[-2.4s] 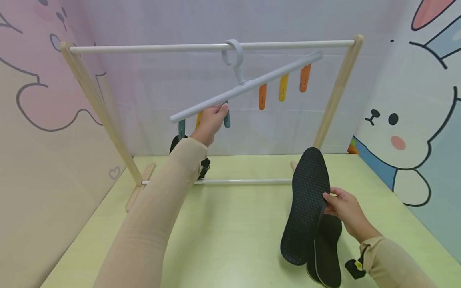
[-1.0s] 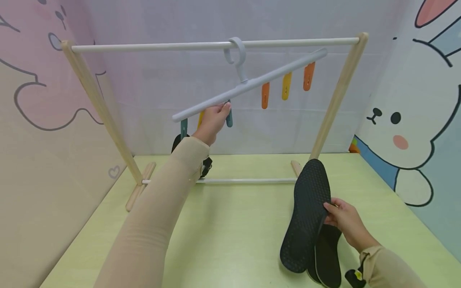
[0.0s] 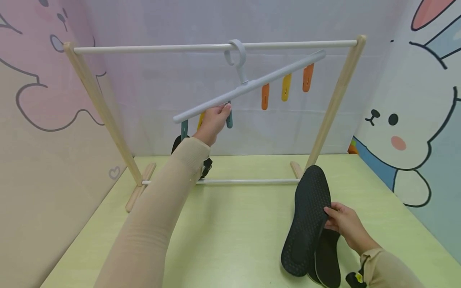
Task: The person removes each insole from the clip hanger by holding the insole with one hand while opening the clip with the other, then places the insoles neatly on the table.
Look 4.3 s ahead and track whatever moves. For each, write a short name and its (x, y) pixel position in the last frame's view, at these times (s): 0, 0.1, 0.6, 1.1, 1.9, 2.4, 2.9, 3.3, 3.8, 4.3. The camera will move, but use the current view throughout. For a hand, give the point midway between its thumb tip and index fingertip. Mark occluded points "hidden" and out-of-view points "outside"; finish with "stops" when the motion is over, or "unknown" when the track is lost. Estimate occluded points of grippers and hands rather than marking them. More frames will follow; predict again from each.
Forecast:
black insole: (309, 220) (309, 220) (310, 221) (310, 223) (311, 225) (312, 226) (313, 227) (313, 228) (315, 229) (313, 231)
right hand: (320, 209) (321, 209) (322, 210) (323, 212) (325, 214) (327, 214) (329, 213) (329, 214) (329, 215) (329, 218)

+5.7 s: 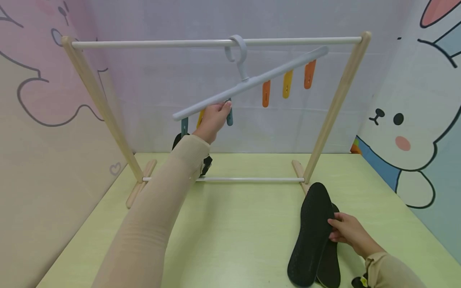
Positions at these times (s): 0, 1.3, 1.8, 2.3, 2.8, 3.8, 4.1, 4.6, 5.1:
left hand: (229, 106) (232, 104) (231, 102) (229, 103) (225, 107) (219, 115) (216, 120) (194, 124) (199, 107)
right hand: (329, 218) (329, 223) (332, 221) (337, 221) (338, 215) (311, 207) (304, 207) (299, 208) (302, 208)

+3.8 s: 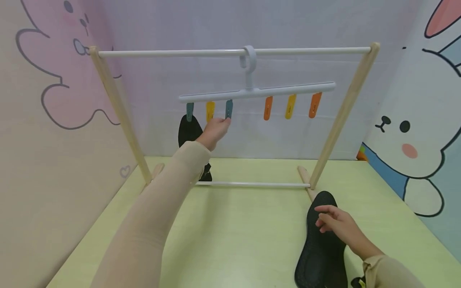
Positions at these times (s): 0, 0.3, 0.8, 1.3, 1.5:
left hand: (227, 120) (224, 126) (203, 128) (208, 112) unknown
right hand: (317, 212) (310, 212) (305, 213) (309, 213) unknown

